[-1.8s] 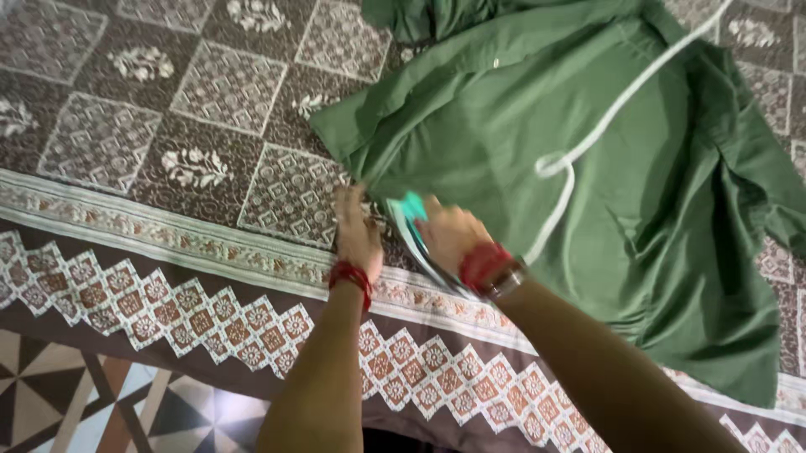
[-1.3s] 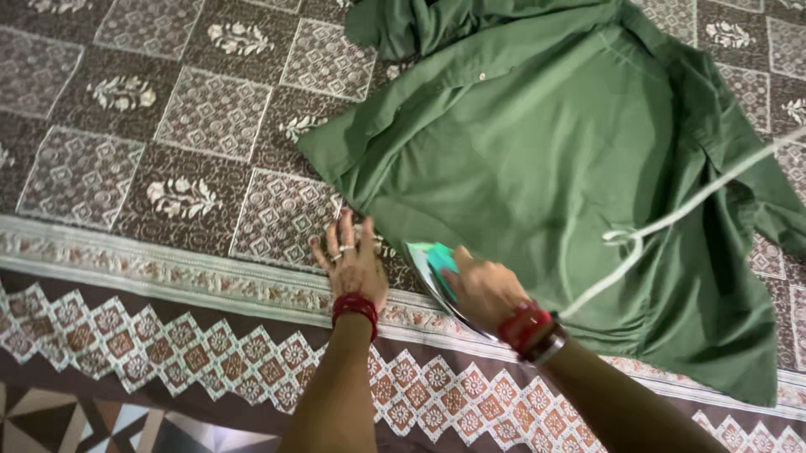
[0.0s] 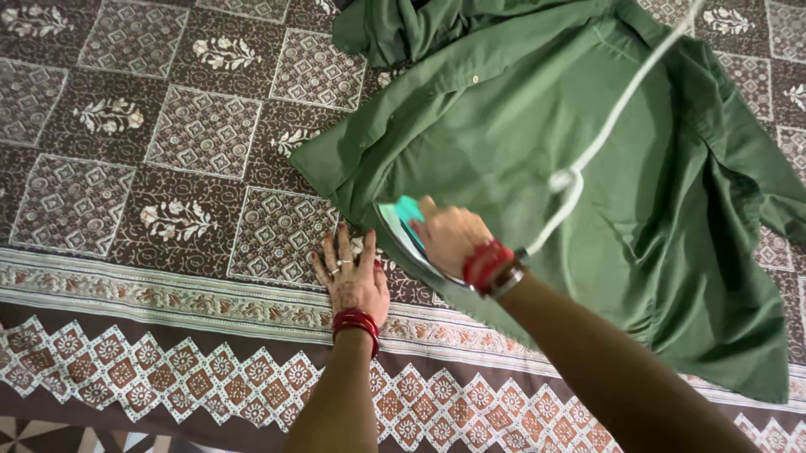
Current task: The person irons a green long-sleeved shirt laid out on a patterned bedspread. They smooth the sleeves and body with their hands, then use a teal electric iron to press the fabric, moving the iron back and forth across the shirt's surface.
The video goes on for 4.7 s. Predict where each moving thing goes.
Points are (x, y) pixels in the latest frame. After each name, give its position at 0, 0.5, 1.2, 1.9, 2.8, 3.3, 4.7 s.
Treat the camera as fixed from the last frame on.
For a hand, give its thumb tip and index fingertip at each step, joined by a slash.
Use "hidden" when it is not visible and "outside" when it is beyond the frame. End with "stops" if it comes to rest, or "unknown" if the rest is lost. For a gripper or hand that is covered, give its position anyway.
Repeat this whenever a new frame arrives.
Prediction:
teal electric iron: (423, 242) (464, 258) (450, 195) (538, 186) (511, 162) (623, 196) (743, 293)
left hand: (376, 268)/(370, 232) (394, 266)/(365, 226) (398, 266)/(364, 220) (398, 266)/(363, 222) (447, 222)/(433, 187) (505, 185)/(502, 137) (563, 230)/(546, 208)
right hand: (411, 219)/(427, 211) (459, 240)/(474, 226) (442, 168)/(456, 159) (538, 160)/(557, 154) (509, 136)/(527, 131) (631, 173)/(646, 173) (759, 278)/(771, 278)

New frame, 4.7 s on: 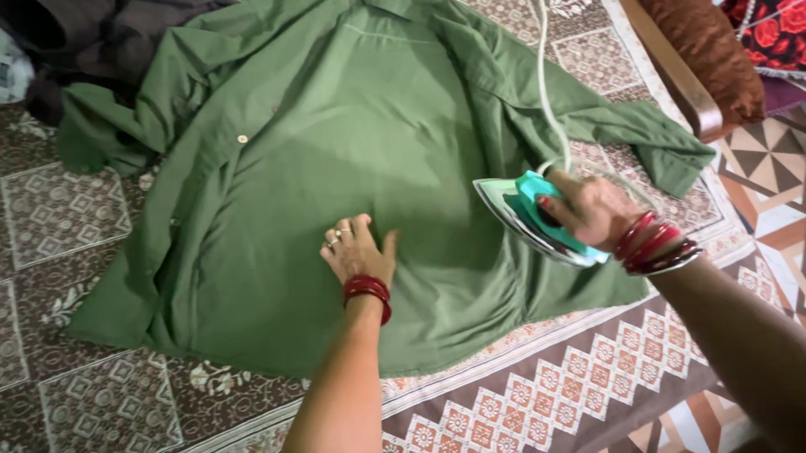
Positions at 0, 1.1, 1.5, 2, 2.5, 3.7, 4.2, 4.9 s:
teal electric iron: (539, 219) (536, 313) (532, 254) (549, 282) (535, 255) (594, 30) (553, 31) (585, 30)
green long-sleeved shirt: (353, 189) (357, 200) (353, 201) (357, 208) (354, 213) (352, 180) (352, 180) (377, 182)
left hand: (392, 235)/(366, 224) (363, 234)/(357, 238) (363, 240)/(359, 243) (362, 241)/(359, 243) (360, 244)/(356, 244) (521, 166)/(499, 129) (523, 166)/(499, 127) (461, 99)/(440, 97)
right hand: (541, 202)/(549, 194) (537, 321)/(541, 311) (538, 238)/(550, 239) (553, 259)/(562, 262) (534, 233)/(539, 222) (601, 8)/outside (557, 11)/(565, 14) (527, 139)/(529, 129)

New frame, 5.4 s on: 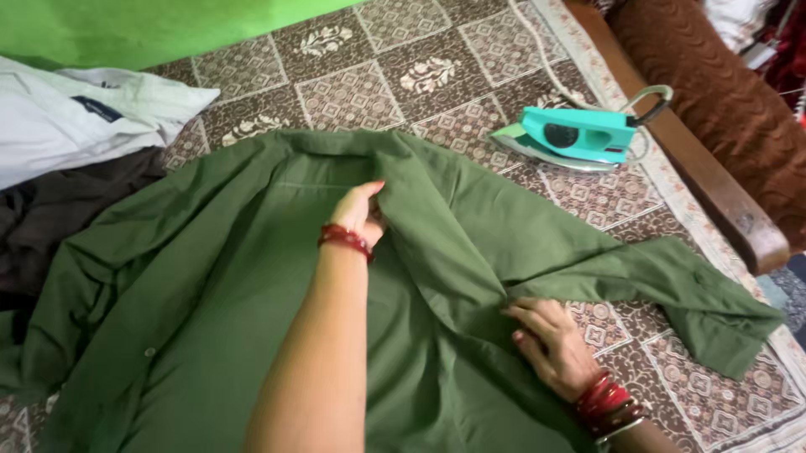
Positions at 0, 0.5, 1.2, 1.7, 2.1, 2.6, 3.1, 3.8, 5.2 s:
green long-sleeved shirt: (334, 340) (311, 323) (293, 344) (277, 366) (288, 359) (278, 390) (280, 381) (295, 364) (303, 333)
left hand: (381, 179)/(391, 176) (352, 148)/(338, 134) (346, 268)/(333, 239) (414, 389)/(411, 368) (361, 417)/(345, 388) outside outside outside (365, 425)/(343, 358)
right hand: (519, 336)/(510, 310) (604, 245)/(607, 234) (511, 401)/(509, 375) outside outside outside outside outside (379, 159)/(384, 137)

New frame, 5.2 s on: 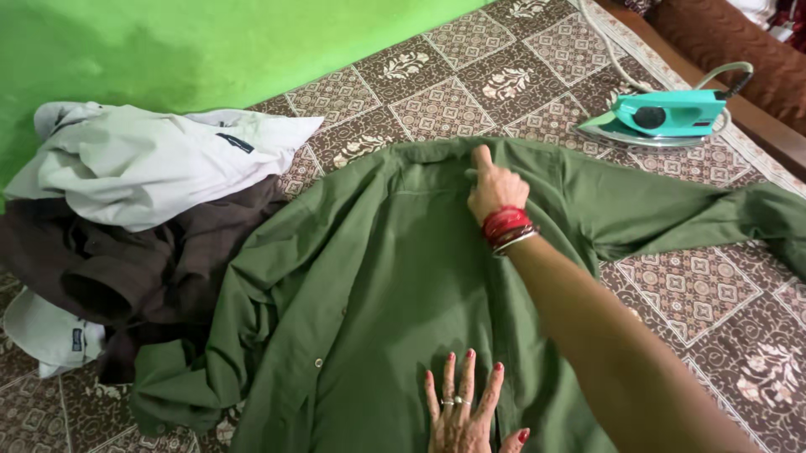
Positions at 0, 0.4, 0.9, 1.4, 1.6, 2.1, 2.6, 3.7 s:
green long-sleeved shirt: (435, 352) (433, 346) (426, 349) (417, 352) (417, 355) (417, 355) (417, 355) (427, 355)
left hand: (527, 428)/(496, 364) (524, 428)/(487, 364) (526, 427)/(486, 357) (518, 419)/(480, 355) (509, 417)/(486, 357) (507, 419)/(474, 360) (517, 423)/(485, 379) (485, 404)/(482, 393)
right hand: (477, 185)/(481, 165) (483, 156)/(494, 145) (450, 153)/(435, 126) (434, 188)/(432, 151) (448, 176)/(446, 151) (514, 320)/(502, 309) (469, 223)/(459, 200) outside/(689, 428)

